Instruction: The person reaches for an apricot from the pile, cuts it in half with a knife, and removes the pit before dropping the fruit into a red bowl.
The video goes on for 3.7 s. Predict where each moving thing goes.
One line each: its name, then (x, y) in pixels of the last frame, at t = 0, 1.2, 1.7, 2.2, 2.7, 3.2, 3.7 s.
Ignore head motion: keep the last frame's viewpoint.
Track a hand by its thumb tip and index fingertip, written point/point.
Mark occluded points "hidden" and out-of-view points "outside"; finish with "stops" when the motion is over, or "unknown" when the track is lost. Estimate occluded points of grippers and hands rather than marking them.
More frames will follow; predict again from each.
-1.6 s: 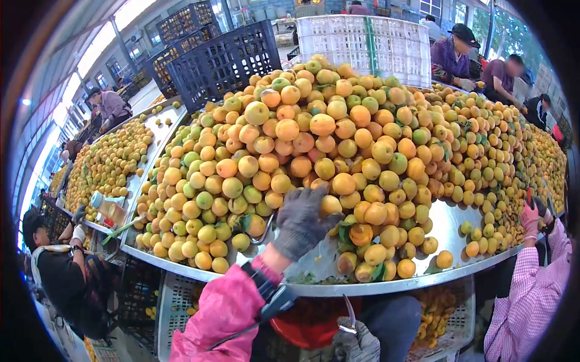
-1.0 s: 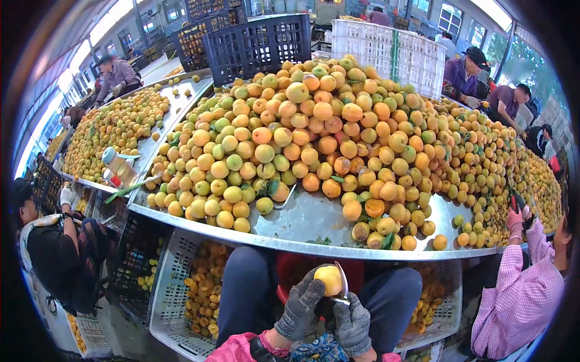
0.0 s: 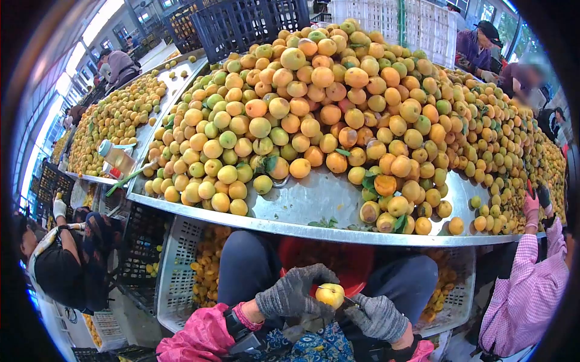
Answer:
curved knife: (348, 300) (331, 298) (349, 289) (324, 304) (332, 278) (350, 274) (333, 278)
yellow apricot: (330, 296) (323, 288) (310, 287) (313, 295) (311, 280) (321, 294) (303, 304)
left hand: (332, 312)/(335, 282) (329, 302)/(317, 273) (314, 298)/(314, 275) (313, 299)/(305, 273) (305, 281)/(306, 276) (237, 276)/(277, 294) (252, 291)/(255, 274)
right hand: (346, 314)/(348, 301) (323, 309)/(340, 274) (332, 311)/(343, 279) (302, 311)/(315, 281) (305, 288)/(309, 277) (352, 286)/(314, 283) (313, 299)/(301, 289)

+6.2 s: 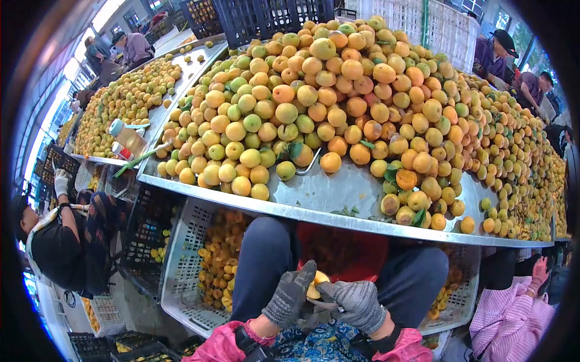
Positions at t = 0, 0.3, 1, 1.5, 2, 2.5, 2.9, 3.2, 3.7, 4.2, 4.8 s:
curved knife: (324, 304) (350, 277) (377, 247) (375, 239) (379, 256) (372, 271) (364, 275) (362, 270) (373, 244) hidden hidden
yellow apricot: (316, 285) (242, 267) hidden hidden hidden hidden hidden hidden hidden hidden hidden
orange apricot: (331, 162) (331, 162) (337, 163) (367, 229) (362, 250) (362, 253) (353, 260) (353, 264) (373, 252) (344, 272) (347, 267)
left hand: (314, 273)/(321, 274) (246, 268)/(241, 253) (341, 173)/(329, 159) (373, 233)/(364, 219) (363, 260)/(365, 239) (366, 266)/(359, 239) (355, 282)/(357, 248) (358, 280)/(357, 249) (359, 254)/(361, 224) (354, 299)/(348, 270) (357, 283)/(353, 261)
right hand: (321, 307)/(322, 285) (334, 287)/(335, 277) (374, 265)/(377, 253) (371, 263)/(372, 251) (367, 278)/(369, 257) (369, 273)/(358, 264) (365, 286)/(362, 270) (365, 285)/(364, 271) (373, 274)/(383, 246) (350, 290)/(364, 255) (356, 285)/(356, 253)

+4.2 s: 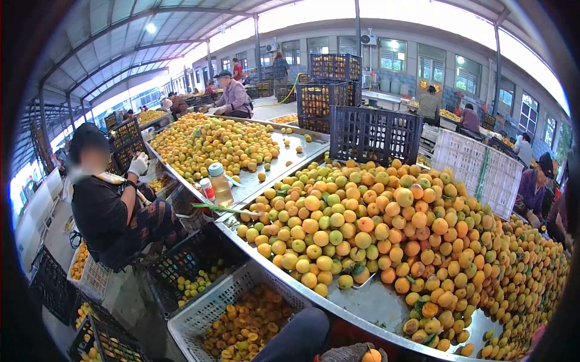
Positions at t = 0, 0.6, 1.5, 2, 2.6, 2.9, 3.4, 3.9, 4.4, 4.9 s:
curved knife: hidden hidden outside (423, 334) (396, 331) (403, 324) (398, 324) (368, 361) (365, 361) (398, 340)
orange apricot: (371, 356) (370, 356) (350, 360) outside outside outside outside (364, 344) (361, 347) (301, 322)
left hand: outside/(375, 353) outside/(374, 355) (343, 341)/(359, 349) (354, 354)/(364, 361) (357, 359)/(366, 357) (363, 356)/(372, 357) (364, 348)/(372, 350) (356, 325)/(368, 336) (353, 328)/(366, 337) (301, 323)/(310, 310)
right hand: outside/(385, 350) outside/(379, 349) outside (409, 342)/(394, 343) (383, 339)/(375, 340) (395, 329)/(381, 338) (396, 329)/(382, 337) outside/(366, 351) (358, 360)/(362, 354) (378, 346)/(376, 346)

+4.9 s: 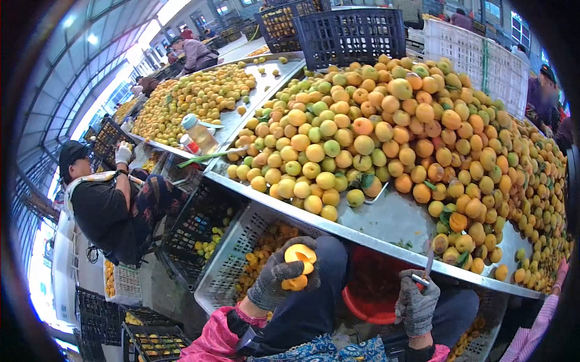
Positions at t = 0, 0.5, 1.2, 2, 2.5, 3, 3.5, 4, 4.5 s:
curved knife: (428, 267) (451, 266) (457, 265) (455, 261) (460, 265) (458, 264) (464, 267) stops
yellow-orange apricot: (372, 186) (372, 186) (365, 218) (428, 229) stops
left hand: (300, 266)/(312, 244) (308, 234)/(307, 206) (369, 228)/(374, 202) (376, 203)/(370, 196) (374, 209)/(367, 203) (361, 208)/(364, 199) (369, 208)/(369, 199) (374, 209)/(369, 202) (402, 177)/(402, 161)
right hand: (405, 278)/(403, 277) (429, 278)/(427, 277) (438, 271)/(433, 271) (438, 269)/(434, 269) (442, 273)/(439, 271) (440, 273)/(437, 272) (446, 276)/(442, 274) stops

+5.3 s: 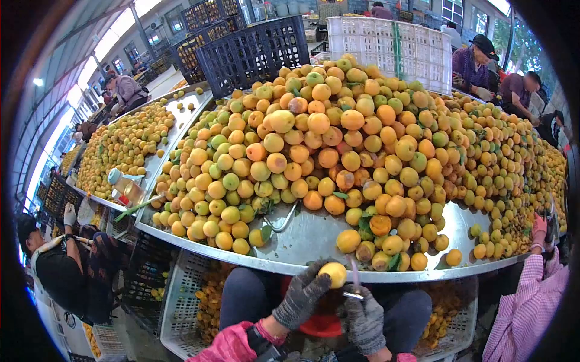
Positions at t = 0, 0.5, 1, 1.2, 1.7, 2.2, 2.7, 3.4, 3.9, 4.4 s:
curved knife: (355, 276) (340, 301) (346, 305) (344, 311) (332, 327) (333, 320) (325, 320) (311, 324) (327, 306) (302, 309)
yellow apricot: (332, 275) (324, 303) (329, 306) (332, 312) (318, 324) (326, 317) (325, 321) (315, 326) (304, 334) (269, 339)
left hand: (328, 275)/(333, 263) (309, 305)/(330, 292) (319, 315)/(332, 296) (327, 319)/(335, 299) (316, 334)/(324, 312) (327, 335)/(321, 310) (334, 336)/(320, 310) (320, 336)/(320, 319) (307, 340)/(317, 324) (259, 328)/(287, 333)
right hand: (350, 296)/(346, 292) (331, 321)/(332, 309) (333, 324)/(339, 304) (334, 328)/(335, 310) (333, 339)/(336, 321) (325, 334)/(341, 305) (325, 336)/(333, 307) (318, 340)/(322, 314) (323, 326)/(323, 311) (299, 329)/(297, 315)

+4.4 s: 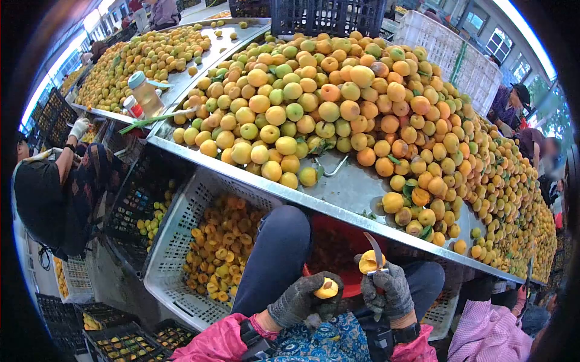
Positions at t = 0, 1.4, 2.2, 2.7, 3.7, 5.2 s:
curved knife: (376, 253) (396, 236) (387, 237) (392, 232) (403, 210) hidden
yellow apricot: (326, 288) (341, 294) (338, 299) (343, 298) (351, 280) hidden
left hand: (318, 274)/(340, 282) (331, 278)/(348, 293) (345, 297)/(341, 277) (342, 284)/(343, 277) (354, 264)/(357, 257) (348, 265)/(352, 273)
right hand: (376, 273)/(362, 261) (383, 245)/(364, 251) (379, 243)/(363, 252) (387, 236)/(373, 248) (391, 218)/(380, 232) (364, 244)/(364, 236)

